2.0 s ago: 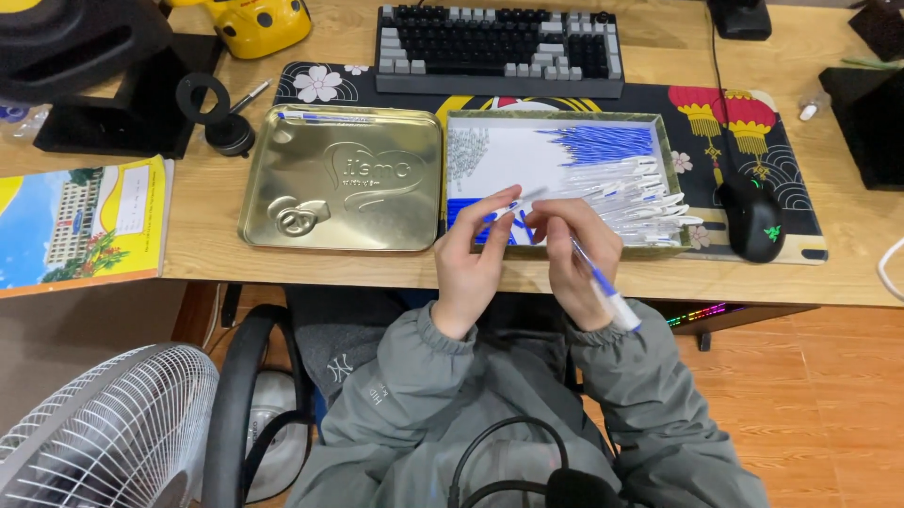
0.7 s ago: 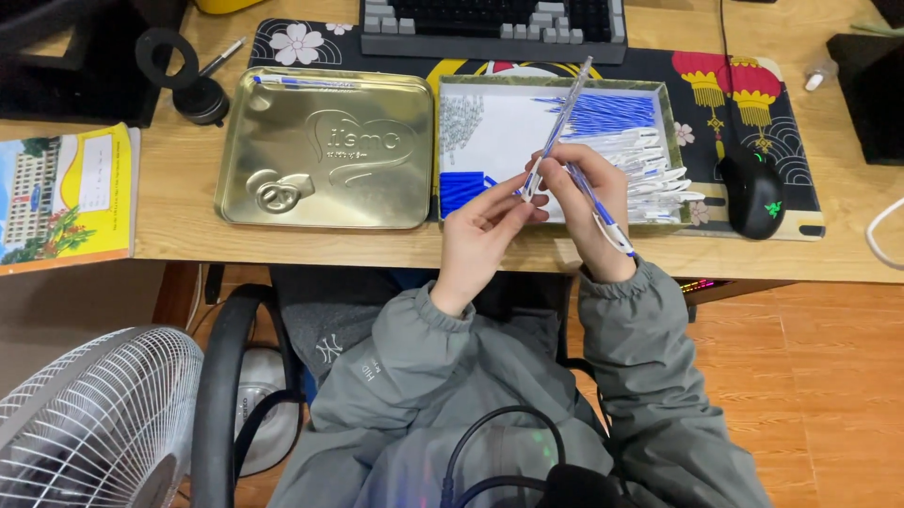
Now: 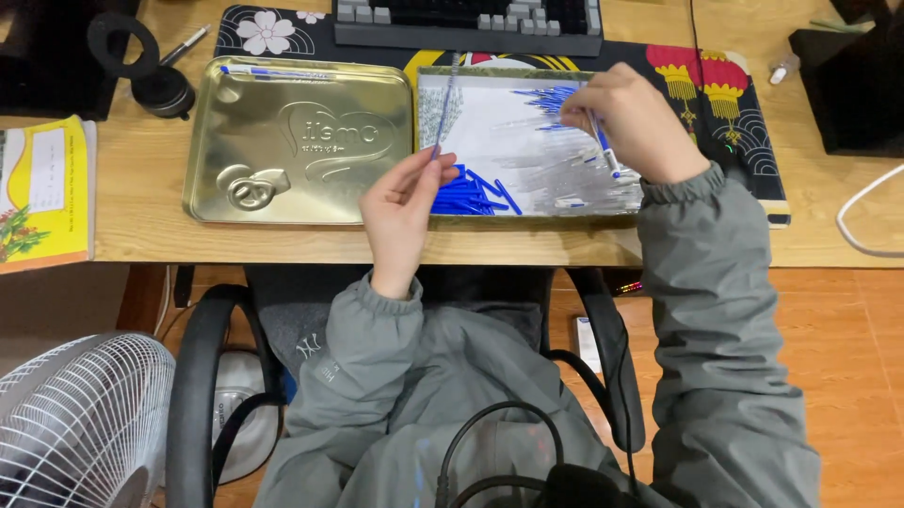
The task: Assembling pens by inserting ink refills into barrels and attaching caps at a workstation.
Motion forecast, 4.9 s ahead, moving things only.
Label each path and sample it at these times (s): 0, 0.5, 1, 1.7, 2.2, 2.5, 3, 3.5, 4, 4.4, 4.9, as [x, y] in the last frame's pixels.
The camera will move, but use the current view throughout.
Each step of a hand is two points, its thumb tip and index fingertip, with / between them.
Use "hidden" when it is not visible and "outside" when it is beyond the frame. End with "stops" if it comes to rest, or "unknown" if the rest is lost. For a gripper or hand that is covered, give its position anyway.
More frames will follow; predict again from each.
clear pen with white clip and blue button: [603, 141] [666, 174] [589, 142] [539, 126] [542, 139] [562, 132] [609, 148] [597, 240] [572, 239] [573, 243] [563, 238]
clear pen with white clip and blue button: [277, 73] [277, 73] [277, 73] [277, 73] [277, 73] [286, 73] [301, 71] [446, 147] [471, 177] [462, 178] [466, 187]
clear pen barrel with white clip: [576, 113] [620, 159] hidden hidden hidden hidden hidden hidden hidden hidden hidden
thin blue ink refill: [445, 110] [480, 121] [485, 135] [479, 73] [514, 92] [534, 92] hidden hidden hidden hidden hidden
left hand: [436, 169]/[438, 149] [452, 174]/[455, 155] [450, 182]/[455, 168] [435, 172]/[436, 141] [302, 102]/[293, 100] [251, 82]/[257, 63] [286, 93]/[280, 91] [463, 162]/[464, 143] [499, 183]/[509, 158] [490, 182]/[501, 161] [484, 183]/[496, 164]
right hand: [562, 121]/[565, 114] [630, 165]/[628, 159] [515, 93]/[511, 122] [462, 88]/[456, 94] [535, 129]/[530, 135] [552, 115]/[551, 120] [593, 138]/[588, 122] [540, 177]/[527, 159] [515, 188]/[517, 181] [516, 192]/[514, 187] [506, 191]/[504, 186]

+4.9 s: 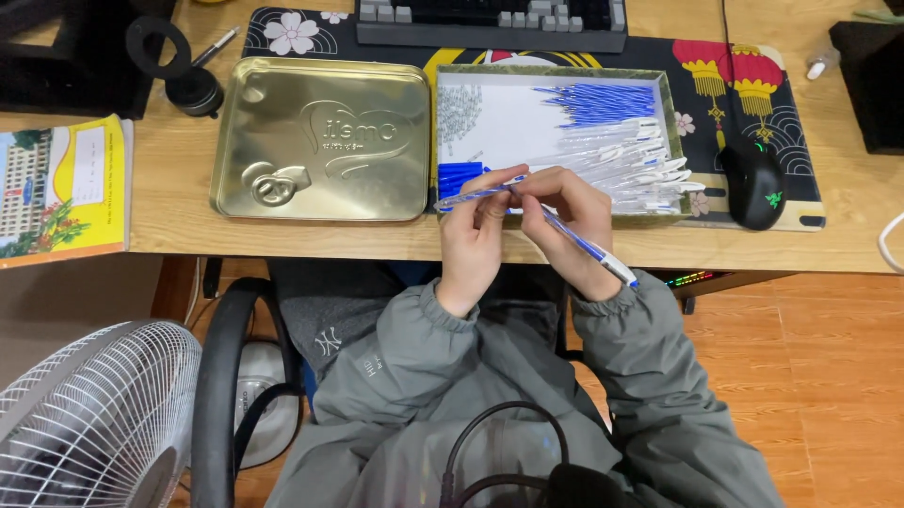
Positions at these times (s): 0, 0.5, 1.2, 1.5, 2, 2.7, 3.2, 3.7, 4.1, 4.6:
clear pen with white clip and blue button: [582, 244] [589, 220] [653, 196] [543, 224] [561, 217] [695, 117] hidden hidden hidden [485, 217]
clear pen with white clip and blue button: [483, 192] [448, 186] [442, 150] [390, 151] [420, 146] [471, 42] [570, 123] hidden hidden hidden
short blue pen plunger: hidden hidden [590, 162] [505, 192] hidden hidden hidden hidden hidden hidden
left hand: [502, 187]/[514, 168] [486, 190]/[498, 168] [412, 158]/[414, 140] [404, 159]/[404, 140] [440, 155]/[445, 137] [470, 76]/[472, 71] [530, 150]/[536, 139] [554, 185]/[563, 169] [543, 180]/[550, 165] [517, 216]/[526, 181]
right hand: [524, 195]/[522, 190] [532, 163]/[523, 209] [609, 164]/[612, 157] [507, 202]/[507, 199] [530, 178]/[525, 172] [640, 72]/[635, 69] [878, 482]/[864, 494] [850, 430]/[807, 417] [808, 305]/[755, 284] [503, 241]/[516, 235]

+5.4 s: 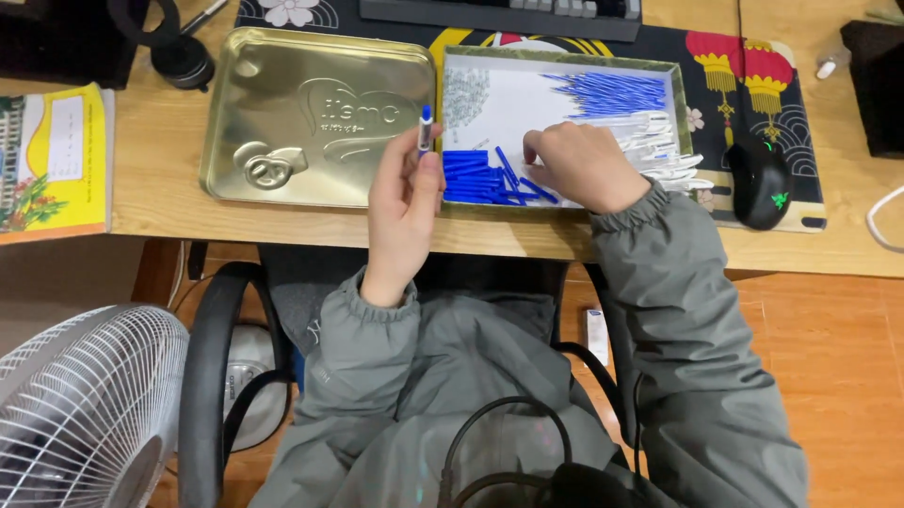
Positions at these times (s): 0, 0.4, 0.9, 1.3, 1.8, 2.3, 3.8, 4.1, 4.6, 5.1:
clear pen with white clip and blue button: [425, 141] [438, 141] [435, 162] [480, 177] [496, 181] [496, 185] [476, 183] [392, 163] [466, 181] [447, 166]
thin blue ink refill: hidden hidden hidden [593, 169] [584, 182] [595, 218] [602, 183] [556, 130] hidden hidden
left hand: [431, 156]/[439, 125] [444, 158]/[452, 127] [431, 156]/[434, 127] [478, 184]/[470, 164] [485, 191]/[476, 167] [492, 193]/[480, 161] [489, 188]/[478, 158] [402, 161]/[395, 124] [489, 183]/[491, 159] [458, 174]/[457, 154]
right hand: [537, 170]/[536, 163] [600, 85]/[604, 98] [597, 97]/[599, 95] [663, 141]/[669, 147] [614, 183]/[639, 176] [538, 190]/[536, 191] [549, 188]/[537, 193] [571, 144]/[571, 137] [538, 133]/[528, 126] [525, 141]/[516, 138]

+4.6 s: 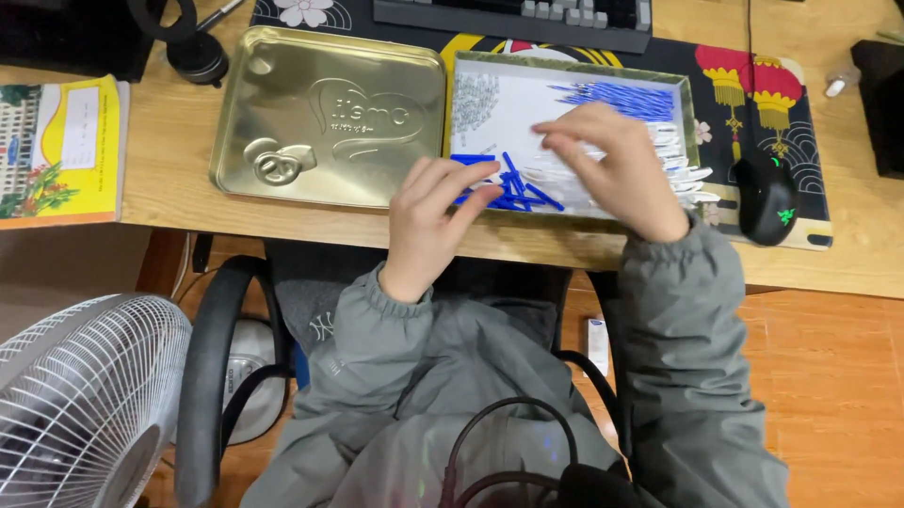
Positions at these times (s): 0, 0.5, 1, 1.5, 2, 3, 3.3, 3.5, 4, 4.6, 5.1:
clear pen with white clip and blue button: [473, 185] [455, 169] [423, 170] [510, 92] [605, 20] [675, 173] hidden hidden hidden hidden hidden
thin blue ink refill: hidden hidden hidden hidden [516, 136] [487, 128] [521, 144] [538, 167] [449, 105] [605, 69] hidden
short blue pen plunger: hidden [502, 152] [509, 171] hidden hidden hidden hidden hidden hidden hidden hidden
left hand: [496, 187]/[499, 163] [466, 177]/[466, 158] [427, 172]/[427, 152] [466, 170]/[470, 156] [491, 185]/[499, 168] [483, 173]/[483, 159] [508, 184]/[510, 171] [517, 195]/[521, 181] [442, 156]/[452, 143] [467, 171]/[484, 161] [502, 229]/[526, 187]
right hand: [547, 140]/[537, 133] [534, 147]/[525, 143] [498, 187]/[497, 181] [496, 134]/[489, 116] outside/[621, 1] [682, 182]/[685, 163] [638, 154]/[626, 131] [561, 134]/[549, 136] [495, 99]/[498, 107] [605, 71]/[605, 71] [530, 212]/[510, 142]

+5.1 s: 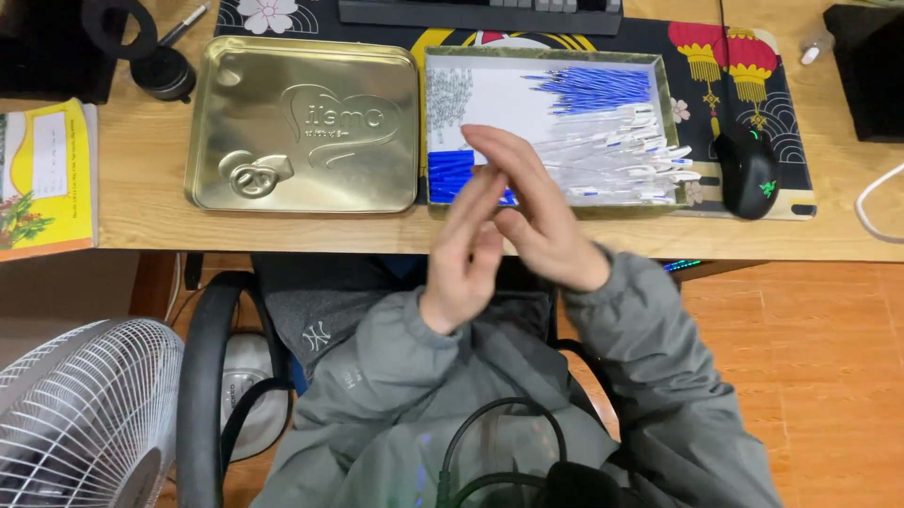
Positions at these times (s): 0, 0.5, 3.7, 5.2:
left hand: [478, 227]/[499, 183] [537, 295]/[533, 185] [220, 345]/[245, 325] [472, 188]/[485, 176]
right hand: [504, 208]/[480, 138] [595, 236]/[575, 119] [817, 425]/[827, 405] [590, 160]/[588, 149]

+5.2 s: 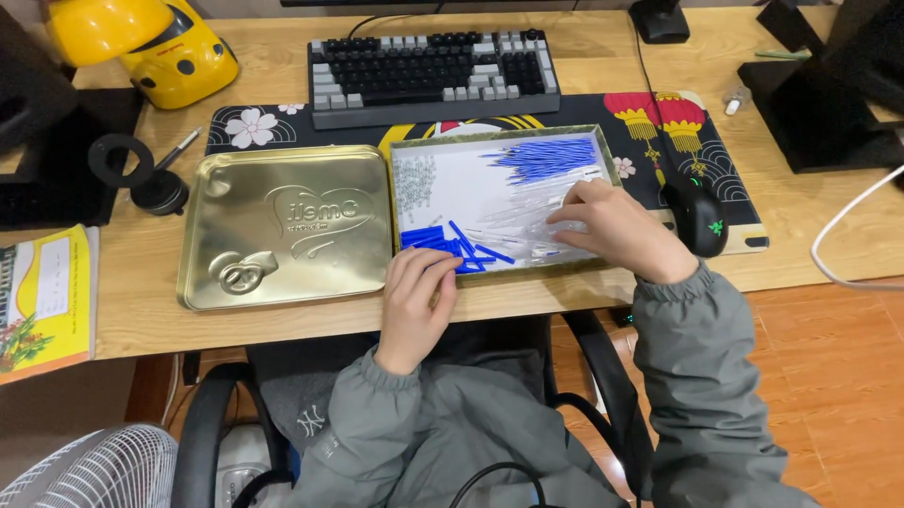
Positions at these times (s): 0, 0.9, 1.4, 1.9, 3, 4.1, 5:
clear pen barrel with white clip: [554, 226] [417, 257] [405, 246] [393, 235] [423, 255] [412, 235] [410, 231]
left hand: [451, 273]/[461, 261] [407, 241]/[418, 214] [421, 239]/[410, 221] [403, 235]/[394, 220] [434, 251]/[426, 236] [391, 249]/[389, 239] [388, 249]/[384, 238]
right hand: [557, 232]/[554, 222] [472, 280]/[457, 261] [509, 166]/[518, 169] [428, 211]/[426, 211] [443, 253]/[441, 242] [481, 204]/[471, 188] [520, 166]/[510, 144]

